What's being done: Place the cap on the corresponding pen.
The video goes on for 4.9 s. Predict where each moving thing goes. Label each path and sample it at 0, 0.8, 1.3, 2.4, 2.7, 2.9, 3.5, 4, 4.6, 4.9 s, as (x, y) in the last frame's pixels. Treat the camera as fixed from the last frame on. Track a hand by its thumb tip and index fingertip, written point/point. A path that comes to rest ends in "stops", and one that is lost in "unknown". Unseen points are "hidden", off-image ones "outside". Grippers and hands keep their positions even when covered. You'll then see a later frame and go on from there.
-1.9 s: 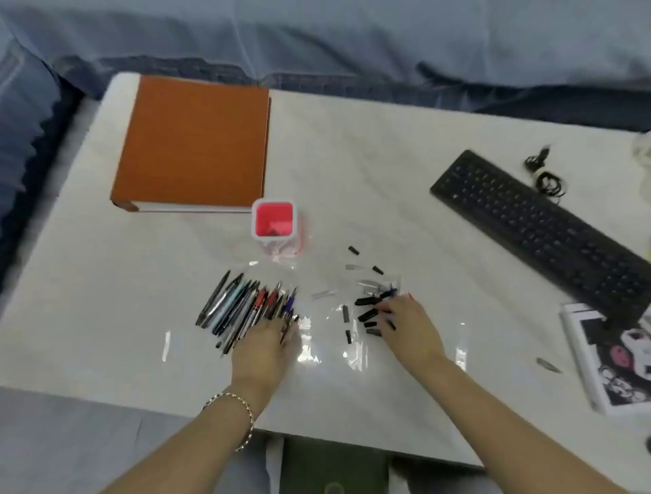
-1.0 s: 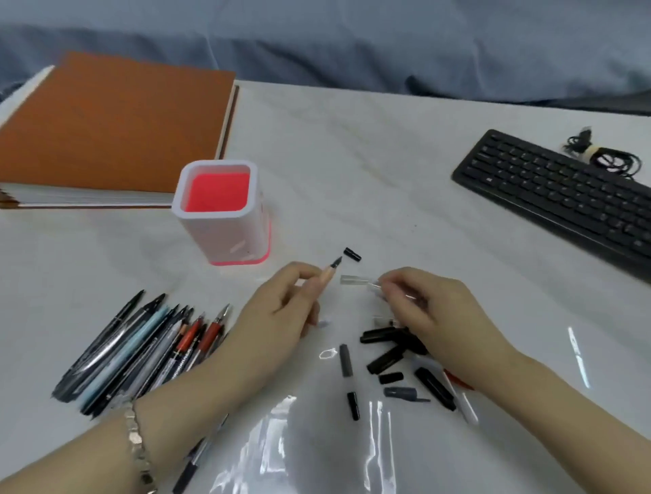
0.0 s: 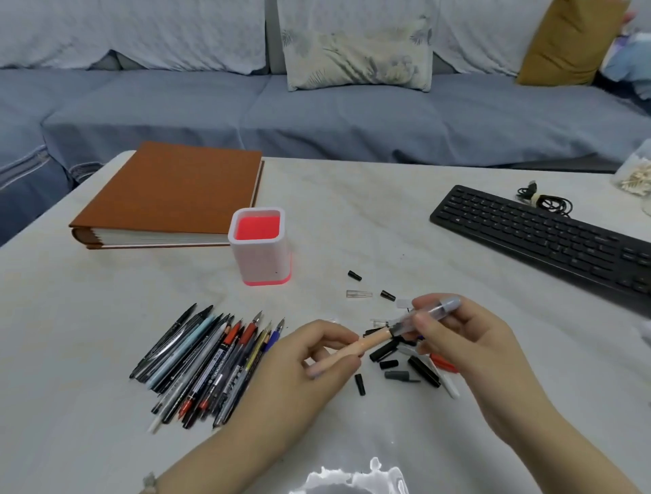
peach brush pen: (358, 348) (354, 365) (349, 385) (339, 405) stops
translucent gray brush pen cap: (427, 315) (408, 347) (403, 350) (339, 354) stops
black and silver rollerball pen: hidden hidden hidden (297, 352) (301, 364) (313, 367) (328, 360) (313, 371) (313, 386) (318, 384)
dark gray pen cap: hidden hidden hidden hidden hidden (437, 344) (428, 337) (399, 329) (360, 360) (356, 362)
left hand: (363, 357)/(368, 340) (368, 379)/(365, 377) (285, 378)/(284, 381) (304, 351)/(303, 351) (307, 367)/(306, 367) (314, 371)/(314, 373) (332, 364)/(336, 354) (323, 378)/(332, 361) (341, 395)/(341, 385) (336, 391)/(337, 393)
right hand: (412, 314)/(409, 309) (377, 372)/(377, 354) (385, 346)/(386, 341) (400, 333)/(396, 320) (395, 351)/(387, 327) (457, 335)/(447, 327) (435, 338)/(434, 340) (398, 319)/(388, 326) (351, 360)/(345, 363) (346, 352)/(342, 366)

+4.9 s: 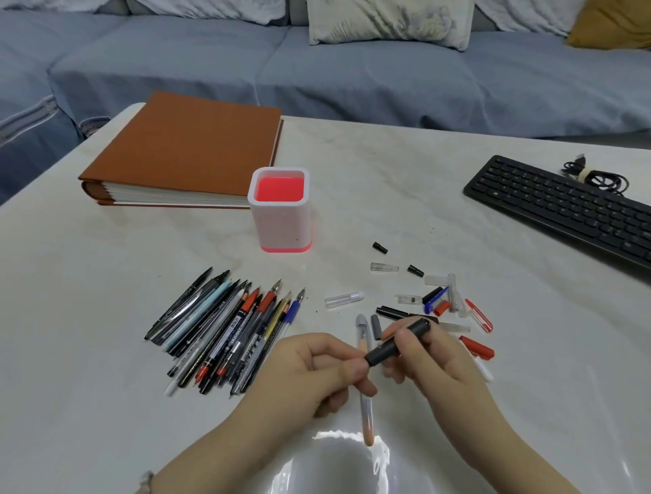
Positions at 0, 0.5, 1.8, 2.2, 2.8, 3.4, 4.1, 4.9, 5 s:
black and silver rollerball pen: (358, 365) (351, 382) (375, 376) stops
dark gray pen cap: (398, 342) (342, 316) (354, 322) stops
clear pen with blue grip: (277, 337) (295, 316) (326, 333) (354, 347) (365, 346) (350, 380) (352, 400) stops
blue pen cap: (435, 298) (435, 298) (431, 280) (427, 302) (407, 316) (374, 314) (339, 325) stops
yellow gel pen: (272, 326) (272, 326) (272, 326) (272, 326) (272, 326) (281, 314) (308, 323) (357, 336) (360, 337)
long clear pen cap: (455, 292) (455, 292) (455, 292) (455, 292) (455, 292) (455, 292) (449, 293) (441, 293) (440, 292)
left hand: (368, 370)/(369, 372) (270, 386)/(281, 356) (322, 339)/(337, 337) (352, 353)/(365, 351) (364, 347)/(381, 358) (277, 337)/(277, 333) (297, 327)/(302, 324) (346, 348)/(358, 347) (348, 349)/(360, 348)
right hand: (380, 329)/(376, 344) (324, 340)/(325, 304) (425, 279)/(422, 275) (431, 292)/(435, 278) (393, 315)/(405, 294) (360, 313)/(367, 286) (460, 318)/(446, 304) (445, 284)/(454, 266) (446, 281)/(455, 267)

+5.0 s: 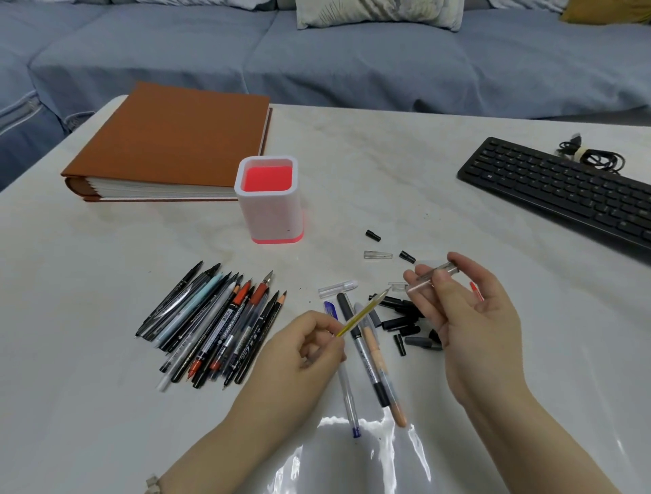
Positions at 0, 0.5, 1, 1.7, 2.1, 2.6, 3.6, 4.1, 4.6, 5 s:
yellow gel pen: (348, 326) (350, 335) (343, 352) (325, 386) (327, 378) stops
long clear pen cap: (431, 277) (414, 286) (372, 306) (316, 316) stops
black pencil: (260, 337) (260, 337) (260, 337) (279, 322) (294, 318) (277, 326) (306, 348) (309, 371) (313, 381) (312, 382)
clear tapered pencil cap: (378, 255) (378, 255) (378, 255) (378, 255) (378, 255) (369, 258) (370, 312) (360, 321) (325, 320) (300, 319)
black double-ended marker: (251, 339) (251, 339) (251, 339) (251, 339) (251, 339) (251, 339) (251, 339) (251, 339) (268, 325) (283, 318)
left hand: (340, 339)/(351, 337) (344, 344)/(357, 342) (343, 342)/(358, 363) (275, 352)/(273, 344) (291, 316)/(307, 308) (284, 331)/(301, 336) (321, 350)/(340, 347) (296, 334)/(300, 350) (260, 341)/(262, 336) (286, 315)/(290, 322)
right hand: (438, 266)/(446, 251) (414, 280)/(420, 260) (344, 326)/(373, 272) (320, 336)/(318, 339) (407, 264)/(393, 252) (373, 261)/(364, 252) (368, 316)/(358, 299) (354, 319)/(348, 306) (302, 359)/(299, 345) (390, 295)/(382, 277)

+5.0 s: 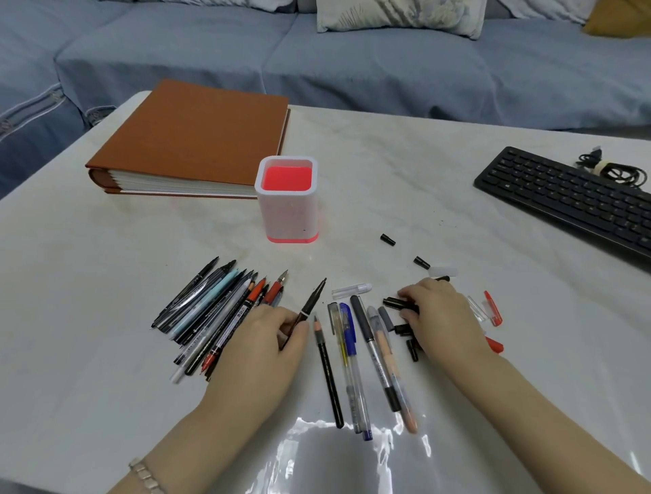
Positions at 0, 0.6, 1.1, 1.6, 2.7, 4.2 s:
black double-ended marker: (301, 317) (350, 325) (364, 341) (370, 345) (332, 318) (364, 335)
black marker cap with clip: (400, 304) (448, 282) (421, 296) (408, 323) (287, 316) (305, 345)
left hand: (302, 314)/(306, 321) (353, 333)/(361, 326) (373, 346)/(385, 341) (377, 344)/(390, 345) (324, 319)/(330, 311) (352, 351)/(359, 335)
right hand: (404, 299)/(397, 282) (447, 280)/(464, 249) (413, 305)/(422, 273) (402, 324)/(412, 306) (417, 322)/(407, 317) (417, 324)/(414, 317)

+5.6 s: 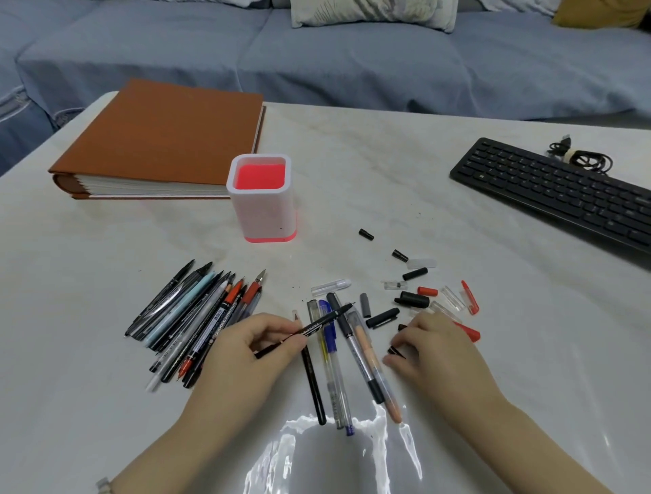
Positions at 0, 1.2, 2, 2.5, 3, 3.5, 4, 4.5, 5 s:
black double-ended marker: (310, 328) (345, 344) (331, 330) (316, 380) stops
black marker cap with clip: (269, 350) (287, 356) (300, 307) (298, 296) stops
small black cap: (396, 352) (393, 332) hidden hidden hidden hidden hidden hidden hidden
gray and black gel pen: (252, 304) (252, 304) (256, 307) (283, 309) (287, 323) (303, 312) (325, 317) (345, 326) (346, 309)
short clear cap: (395, 285) (395, 285) (395, 285) (395, 285) (393, 285) (391, 285) (407, 284) (404, 307) (418, 294)
clear pen with red grip: (251, 291) (251, 291) (251, 291) (265, 301) (279, 312) stops
left hand: (304, 340)/(308, 333) (347, 353)/(349, 342) (248, 331)/(251, 331) (281, 312)/(287, 327) (289, 327)/(304, 338) (308, 315)/(325, 327) (329, 325)/(347, 316) (358, 333)/(369, 317) (351, 310)/(367, 316)
right hand: (381, 350)/(386, 339) (390, 334)/(376, 336) (344, 329)/(336, 316) (407, 296)/(400, 286) (365, 304)/(364, 295) (387, 281)/(386, 274) (406, 276)/(393, 278) (386, 308)/(375, 301) (417, 292)/(405, 293)

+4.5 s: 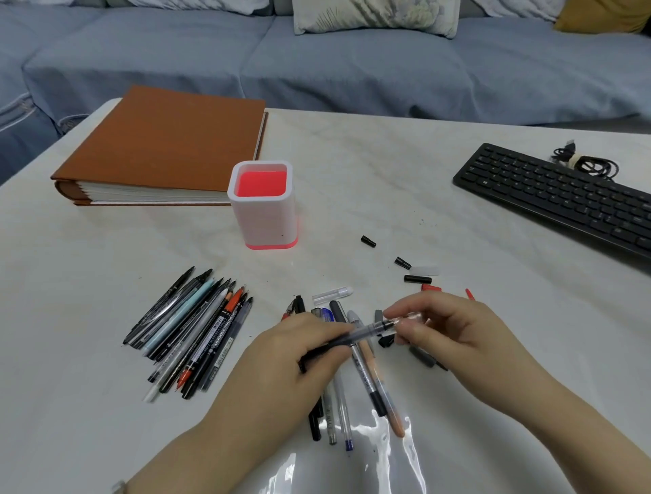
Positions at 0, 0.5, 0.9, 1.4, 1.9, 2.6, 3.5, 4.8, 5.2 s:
gray and black gel pen: (347, 339) (347, 320) (336, 322) (329, 329) (336, 339) (340, 360) (318, 359) (354, 370) (354, 370)
short clear cap: (407, 320) (421, 304) (412, 292) (412, 292) (412, 292) (412, 292) (412, 292) hidden hidden
frosted white cap: (424, 271) (424, 271) (431, 276) (443, 284) (411, 313) (383, 346) (341, 349) hidden hidden
left hand: (359, 346)/(371, 329) (352, 321)/(369, 327) (339, 322)/(353, 332) (335, 328)/(349, 337) (343, 343)/(362, 338) (343, 375)/(354, 349) (319, 362)/(331, 352) (175, 302)/(178, 306) (181, 303)/(179, 300)
right hand: (389, 319)/(377, 313) (420, 301)/(408, 302) (439, 270)/(415, 251) (434, 289)/(432, 289) (422, 326)/(387, 308) (390, 350)/(359, 342) (349, 337)/(329, 327) (326, 290)/(322, 283) (336, 285)/(322, 276)

